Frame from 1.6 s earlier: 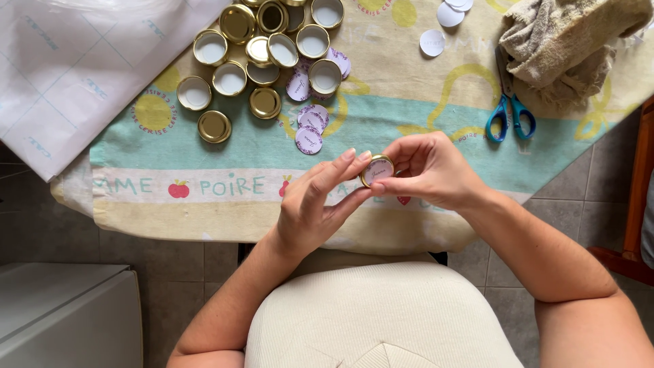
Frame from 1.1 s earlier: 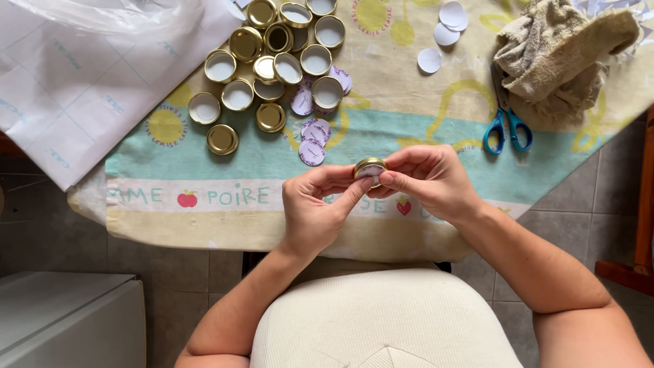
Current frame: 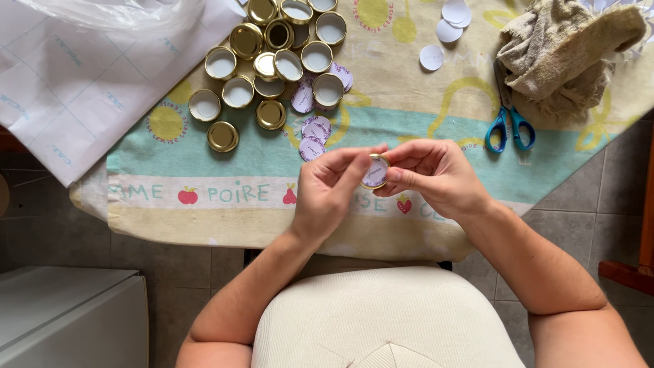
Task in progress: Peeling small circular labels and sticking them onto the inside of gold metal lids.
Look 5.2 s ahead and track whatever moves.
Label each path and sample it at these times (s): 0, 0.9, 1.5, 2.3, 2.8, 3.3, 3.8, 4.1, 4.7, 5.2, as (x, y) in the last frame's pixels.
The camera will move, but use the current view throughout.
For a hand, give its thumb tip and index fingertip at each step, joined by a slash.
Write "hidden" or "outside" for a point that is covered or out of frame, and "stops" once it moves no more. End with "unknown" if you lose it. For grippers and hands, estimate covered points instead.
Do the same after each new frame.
gold lid with purple label: (373, 172) (384, 179) (380, 181) (204, 20) outside outside stops
gold metal lid: (328, 89) (328, 89) (328, 89) (328, 89) (328, 89) (327, 92) (412, 80) (509, 30) (548, 38) (391, 127)
left hand: (369, 156)/(378, 148) (393, 192)/(384, 160) (391, 196)/(379, 161) (223, 42)/(191, 15) outside (230, 106)/(241, 111) (402, 77)/(407, 69) (505, 21)/(506, 26) (562, 27)/(561, 28) (379, 118)/(384, 118)
right hand: (391, 174)/(383, 162) (367, 190)/(378, 177) (379, 175)/(377, 176) (385, 140)/(381, 99) (385, 137)/(377, 117) (344, 108)/(335, 98) (443, 69)/(431, 64) (644, 25)/outside (593, 6)/outside (383, 147)/(395, 113)

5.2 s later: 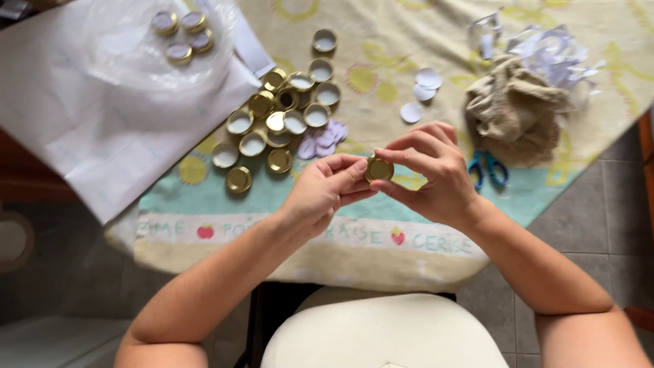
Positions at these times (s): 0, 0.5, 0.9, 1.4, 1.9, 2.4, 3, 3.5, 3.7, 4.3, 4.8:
gold metal lid: (379, 170) (362, 209) stops
round purple floral label: (316, 192) (316, 192) (315, 190) (312, 167) (319, 164) (322, 155) (340, 132) (358, 155) stops
left hand: (367, 162)/(371, 162) (253, 172)/(252, 165) (284, 205)/(282, 198) (299, 202)/(300, 199) (309, 172)/(312, 170) (315, 106)/(316, 101) (330, 138)/(337, 120) (338, 165)/(343, 140) stops
right hand: (370, 184)/(377, 156) (349, 224)/(357, 188) (304, 195)/(309, 184) (305, 172)/(316, 169) (315, 168)/(316, 157) (324, 150)/(326, 148) (344, 129)/(335, 131) (358, 157)/(352, 147) (361, 161)/(354, 152) stops

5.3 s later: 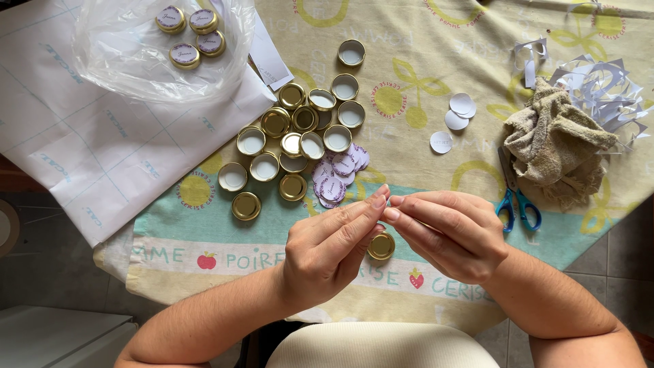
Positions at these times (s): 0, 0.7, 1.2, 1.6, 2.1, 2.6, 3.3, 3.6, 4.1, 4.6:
round purple floral label: (387, 201) (388, 201) (386, 207) (382, 195) (376, 199) (362, 182) (358, 221) (396, 219) (386, 246) (385, 245)
white round backing paper: hidden hidden hidden (386, 195) (380, 195) (455, 129) (458, 147) stops
left hand: (372, 228)/(381, 202) (374, 225)/(383, 202) (379, 228)/(384, 199) (371, 211)/(375, 209) (365, 205)/(371, 206) (345, 175)/(351, 182) (364, 220)/(371, 232) (383, 223)/(398, 234) (384, 264)/(379, 226) (384, 264)/(377, 238)
right hand: (401, 223)/(388, 212) (402, 220)/(390, 213) (392, 220)/(392, 210) (397, 207)/(394, 201) (394, 194)/(392, 208) (470, 127)/(471, 130) (372, 219)/(374, 215) (416, 213)/(420, 220) (399, 247)/(401, 245) (392, 244)/(397, 243)

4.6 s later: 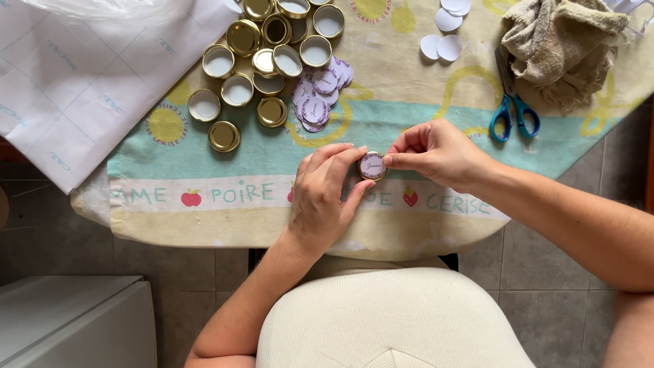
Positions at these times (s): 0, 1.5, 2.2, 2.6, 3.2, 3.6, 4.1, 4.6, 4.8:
gold metal lid: (372, 167) (372, 166) (373, 166) (370, 167) (392, 150) (377, 166) stops
round purple floral label: (373, 165) (372, 165) (373, 164) (370, 165) (392, 148) (377, 163) stops
left hand: (371, 181)/(362, 153) (372, 177)/(376, 167) (373, 177)/(374, 167) (369, 179)/(359, 139) (361, 173)/(356, 136) (379, 181)/(366, 128) (380, 183)/(351, 120) (378, 185)/(355, 128) (378, 184)/(355, 130)
right hand: (380, 163)/(385, 162) (382, 164)/(389, 167) (391, 154)/(393, 161) (392, 171)/(376, 163) (400, 161)/(387, 150) (388, 178)/(370, 164) (396, 166)/(377, 158) (396, 168)/(378, 157) (401, 167)/(384, 151)

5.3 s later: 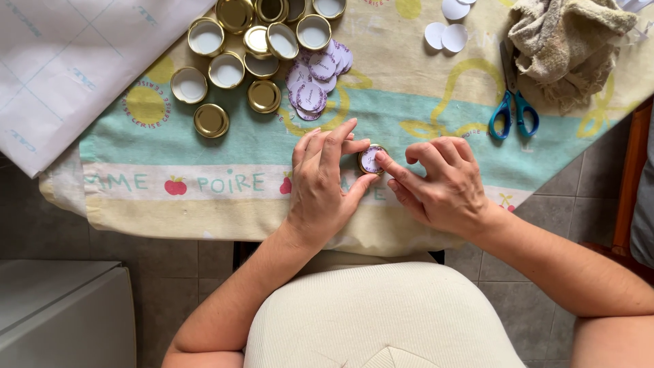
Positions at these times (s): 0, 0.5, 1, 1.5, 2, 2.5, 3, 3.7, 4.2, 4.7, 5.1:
left hand: (377, 178)/(356, 122) (374, 176)/(355, 118) (378, 172)/(355, 121) (386, 165)/(362, 129) (387, 164)/(361, 124) (378, 161)/(353, 117) (382, 168)/(354, 138) (386, 171)/(354, 142) (386, 174)/(347, 132) (385, 177)/(335, 118) (385, 170)/(371, 133)
right hand: (394, 180)/(380, 158) (384, 183)/(374, 169) (395, 153)/(392, 131) (377, 151)/(370, 148) (370, 154)/(371, 147) (368, 168)/(367, 147) (380, 160)/(365, 146) (384, 156)/(367, 144) (385, 143)/(367, 150) (387, 136)/(365, 151) (386, 131)/(362, 142)

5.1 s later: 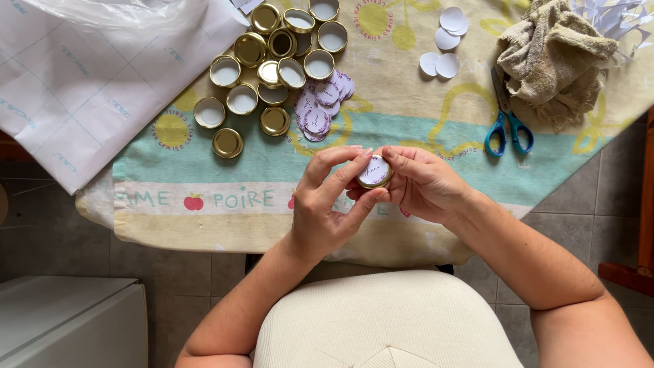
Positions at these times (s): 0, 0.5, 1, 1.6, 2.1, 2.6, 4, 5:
gold metal lid: (374, 172) (377, 171) (380, 177) (379, 180) (379, 180) (379, 181) (277, 70) outside
round purple floral label: (374, 170) (377, 169) (381, 178) (379, 181) (379, 181) (380, 182) (277, 70) outside
left hand: (383, 187)/(369, 154) (379, 187)/(383, 153) (375, 195)/(374, 185) (362, 193)/(379, 202) (359, 191)/(376, 203) (356, 192)/(364, 200) (286, 104)/(261, 74) outside
right hand: (385, 151)/(363, 162) (391, 150)/(365, 157) (396, 154)/(364, 161) (398, 158)/(365, 164) (396, 159)/(360, 166) (394, 159)/(360, 166) (388, 156)/(344, 147) (371, 179)/(353, 186)

